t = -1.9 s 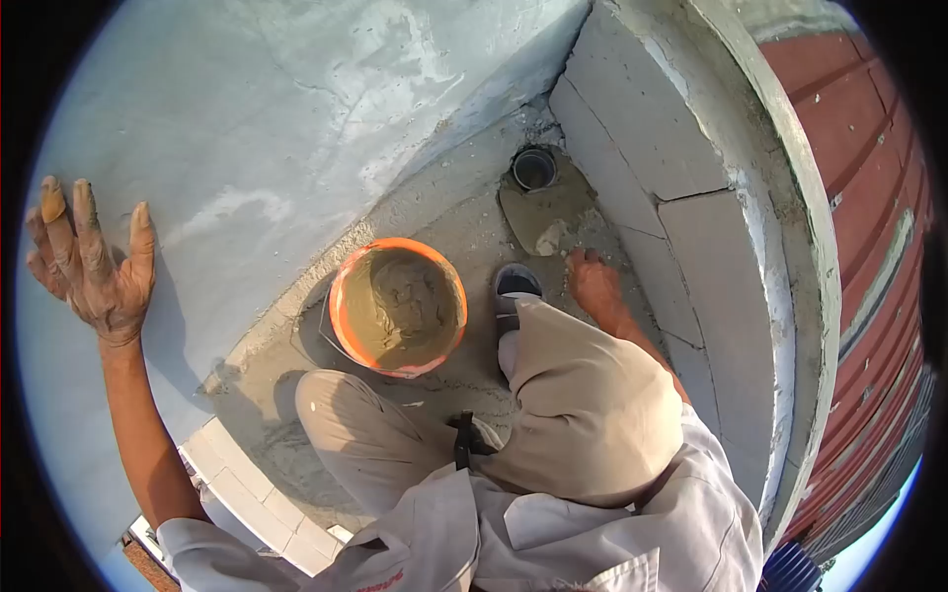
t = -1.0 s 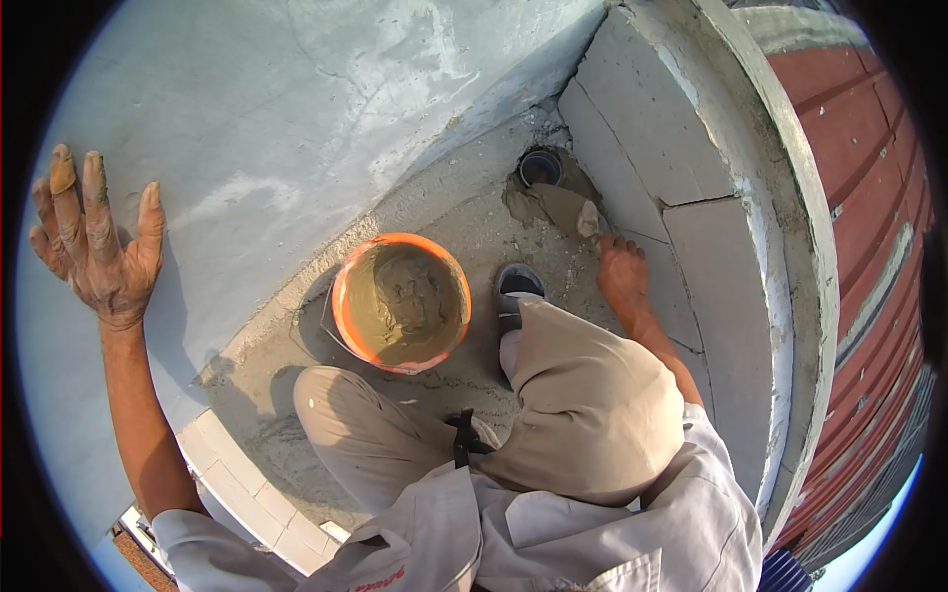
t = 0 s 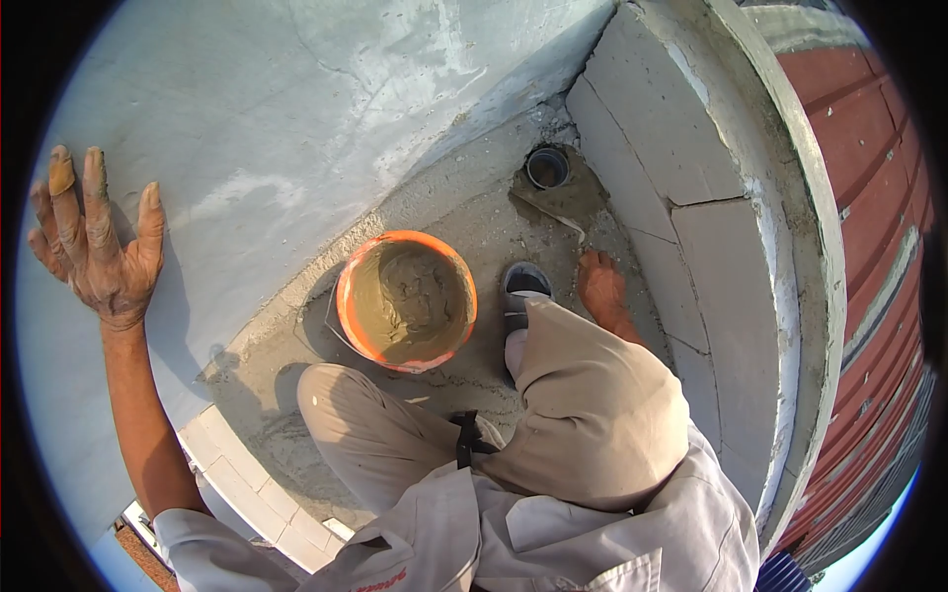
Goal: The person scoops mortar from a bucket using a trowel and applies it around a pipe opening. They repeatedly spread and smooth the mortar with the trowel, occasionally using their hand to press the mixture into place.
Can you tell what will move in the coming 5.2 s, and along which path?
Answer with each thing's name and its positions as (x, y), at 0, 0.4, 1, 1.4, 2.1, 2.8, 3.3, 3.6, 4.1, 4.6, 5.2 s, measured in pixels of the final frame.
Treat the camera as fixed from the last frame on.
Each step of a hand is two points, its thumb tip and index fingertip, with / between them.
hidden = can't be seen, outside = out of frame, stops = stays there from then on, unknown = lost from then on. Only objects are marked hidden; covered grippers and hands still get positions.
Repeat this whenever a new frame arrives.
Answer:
pointed trowel with wooden handle: (564, 222) (565, 219) (562, 216) (562, 214) (562, 219) (602, 227) (620, 223) (604, 209) (587, 228) (557, 229) (560, 219)
right hand: (582, 267)/(588, 257) (583, 268)/(589, 257) (576, 274)/(580, 260) (575, 270)/(578, 254) (576, 281)/(582, 257) (605, 293)/(616, 277) (622, 276)/(630, 266) (618, 271)/(627, 252) (601, 274)/(608, 269) (572, 272)/(573, 274) (574, 272)/(579, 261)

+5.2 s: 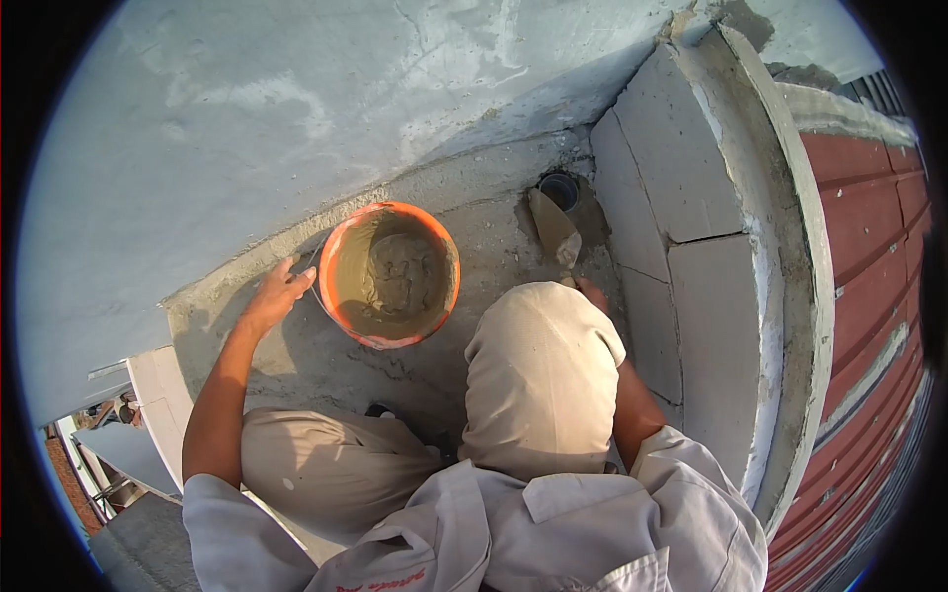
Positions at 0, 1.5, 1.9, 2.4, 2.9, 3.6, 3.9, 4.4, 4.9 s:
pointed trowel with wooden handle: (560, 235) (556, 234) (560, 237) (559, 231) (560, 238) (561, 215) (501, 224) (455, 247) (453, 292)
orange mortar bucket: (388, 274) (388, 274) (388, 274) (388, 274) (388, 274) (389, 274) (404, 270) (427, 270) (425, 264)
left hand: (313, 271)/(292, 260) (305, 268)/(281, 256) (304, 268)/(282, 256) (305, 267)/(282, 257) (314, 267)/(295, 259) (318, 264)/(321, 276) (337, 246)/(342, 255) (368, 240)/(372, 251) (359, 240)/(366, 248)
right hand: (562, 289)/(569, 282) (552, 299)/(567, 274) (560, 301)/(574, 278) (559, 292)/(573, 269) (564, 300)/(576, 278) (576, 293)/(586, 269) (578, 263)/(569, 231) (508, 249)/(510, 244) (530, 302)/(523, 287)

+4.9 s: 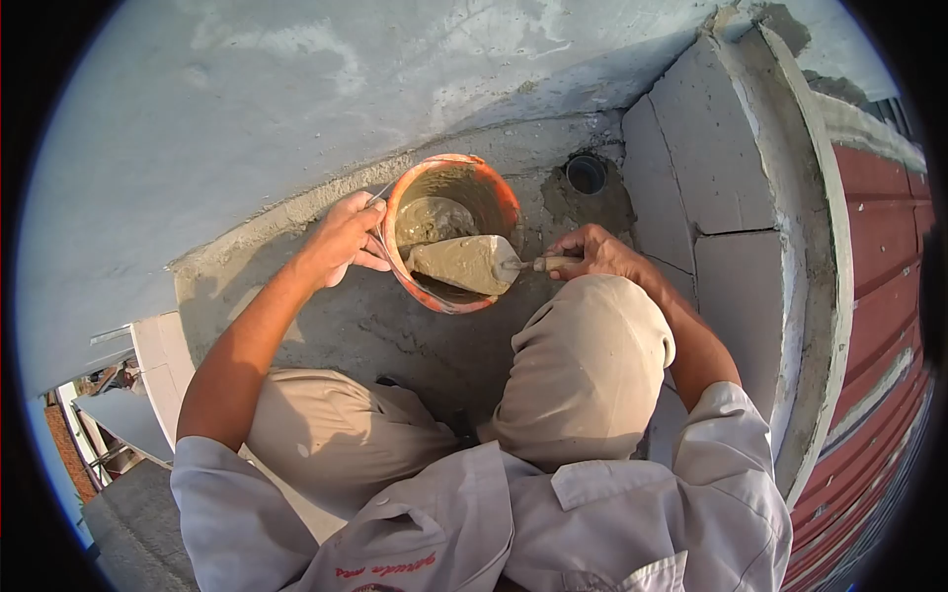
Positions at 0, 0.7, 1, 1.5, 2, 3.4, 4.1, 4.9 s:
pointed trowel with wooden handle: (478, 263) (640, 203) (633, 204) (637, 203) (635, 202) (640, 190) (491, 202) (540, 217)
orange mortar bucket: (452, 232) (417, 239) (416, 238) (415, 239) (414, 239) (427, 236) (454, 236) (422, 239)
left hand: (385, 201)/(390, 212) (350, 216)/(344, 233) (351, 217)/(345, 231) (351, 219)/(344, 231) (352, 219)/(341, 228) (350, 212)/(355, 227) (400, 198)/(402, 211) (351, 213)/(345, 232)
right hand: (558, 279)/(551, 264) (633, 259)/(645, 241) (627, 257)/(635, 232) (631, 254)/(637, 231) (631, 255)/(636, 230) (642, 252)/(651, 226) (554, 212)/(554, 213) (587, 281)/(591, 267)

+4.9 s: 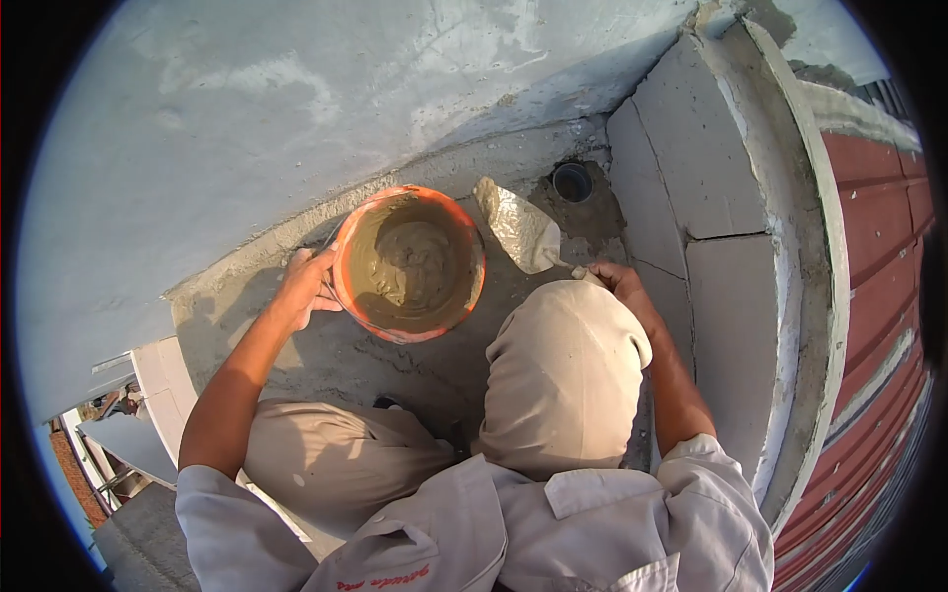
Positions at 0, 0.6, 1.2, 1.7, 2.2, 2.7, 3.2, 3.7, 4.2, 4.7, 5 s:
pointed trowel with wooden handle: (526, 234) (620, 199) (617, 212) (618, 197) (610, 176) (586, 155) (588, 153) (587, 154) (591, 158) stops
left hand: (337, 242)/(333, 259) (334, 251)/(322, 258) (335, 252)/(317, 255) (337, 253)/(309, 252) (324, 243)/(300, 207) (347, 310)/(337, 257) (368, 346)/(363, 295) (368, 339)/(362, 289) (368, 335)/(362, 284) stops
right hand: (576, 297)/(580, 281) (618, 250)/(628, 241) (614, 267)/(620, 246) (622, 254)/(625, 231) (625, 220)/(627, 208) (621, 178)/(624, 171) (626, 173)/(627, 167) (630, 176)/(632, 172) (632, 185)/(633, 181) (636, 191)/(635, 187) (638, 192)/(637, 187)

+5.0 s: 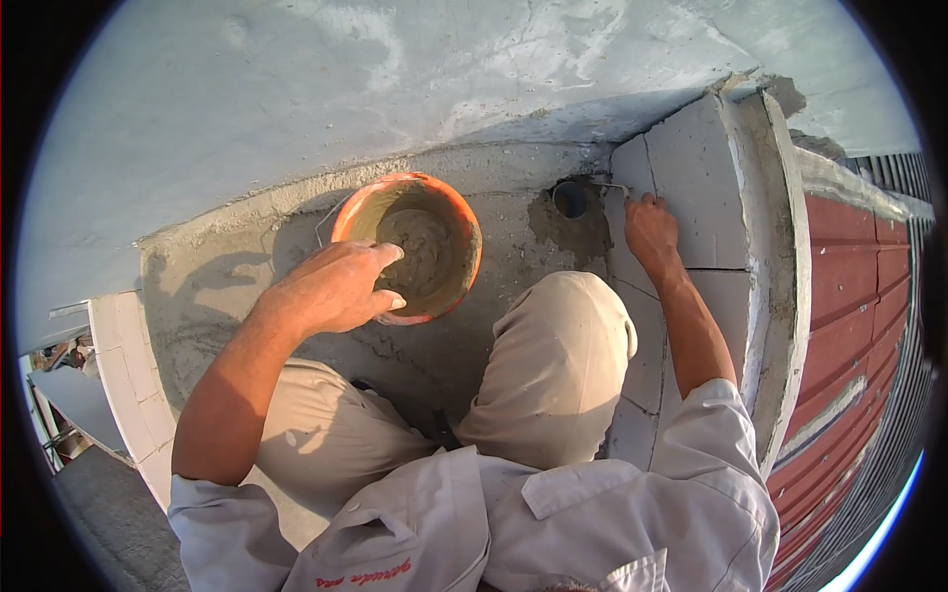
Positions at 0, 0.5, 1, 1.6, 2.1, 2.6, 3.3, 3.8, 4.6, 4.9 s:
pointed trowel with wooden handle: (603, 184) (618, 191) (599, 230) (589, 226) (596, 239) (597, 233) (596, 226) (603, 234) (507, 263) (555, 245)
left hand: (393, 300)/(391, 253) (388, 300)/(385, 254) (391, 301)/(386, 256) (402, 303)/(394, 257) (404, 304)/(394, 258) (400, 297)/(398, 256) (401, 300)/(393, 255) (391, 282)/(377, 237) (334, 219)/(335, 232) (354, 204)/(361, 213)
right hand: (637, 219)/(636, 215) (645, 234)/(644, 224) (607, 274)/(610, 263) (602, 257)/(594, 254) (614, 274)/(605, 272) (600, 274)/(600, 266) (600, 264)/(597, 258) (607, 274)/(603, 272) (568, 284)/(564, 263) (619, 275)/(614, 253)

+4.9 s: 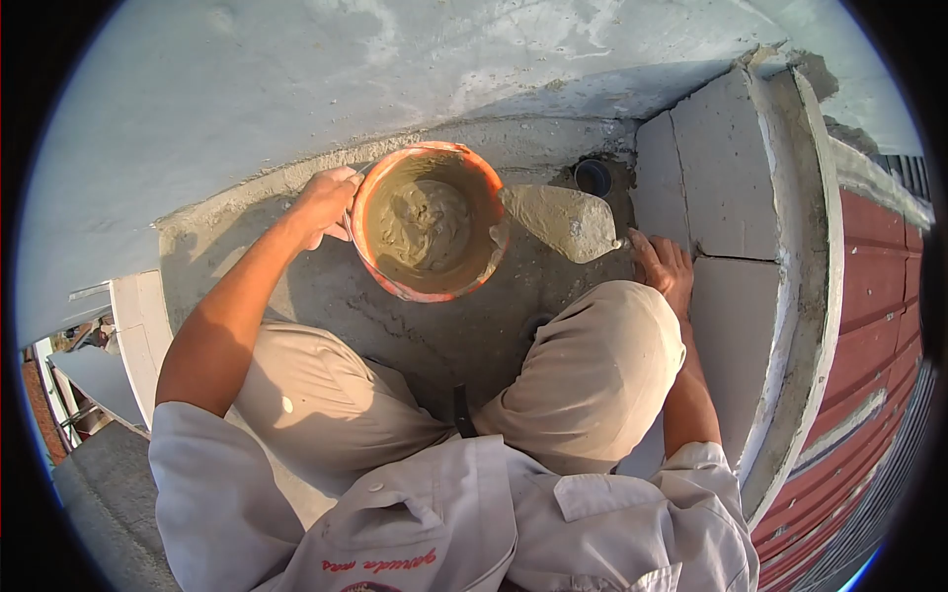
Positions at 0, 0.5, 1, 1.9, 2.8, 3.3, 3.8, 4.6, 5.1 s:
pointed trowel with wooden handle: (570, 223) (507, 270) (582, 219) (596, 193) (589, 192) (589, 192) (593, 194) (591, 184) (595, 183)
orange mortar bucket: (430, 221) (455, 221) (432, 222) (416, 224) stops
left hand: (358, 179)/(367, 189) (394, 171)/(399, 171) (361, 190)/(363, 193) (350, 190)/(313, 174) unknown
right hand: (639, 259)/(634, 235) (585, 282)/(567, 260) (595, 283)/(600, 268) (608, 248)/(617, 232) (593, 251)/(609, 230) (597, 251)/(610, 228) (610, 253)/(617, 231) (633, 216)/(632, 210) (637, 213)/(636, 209)

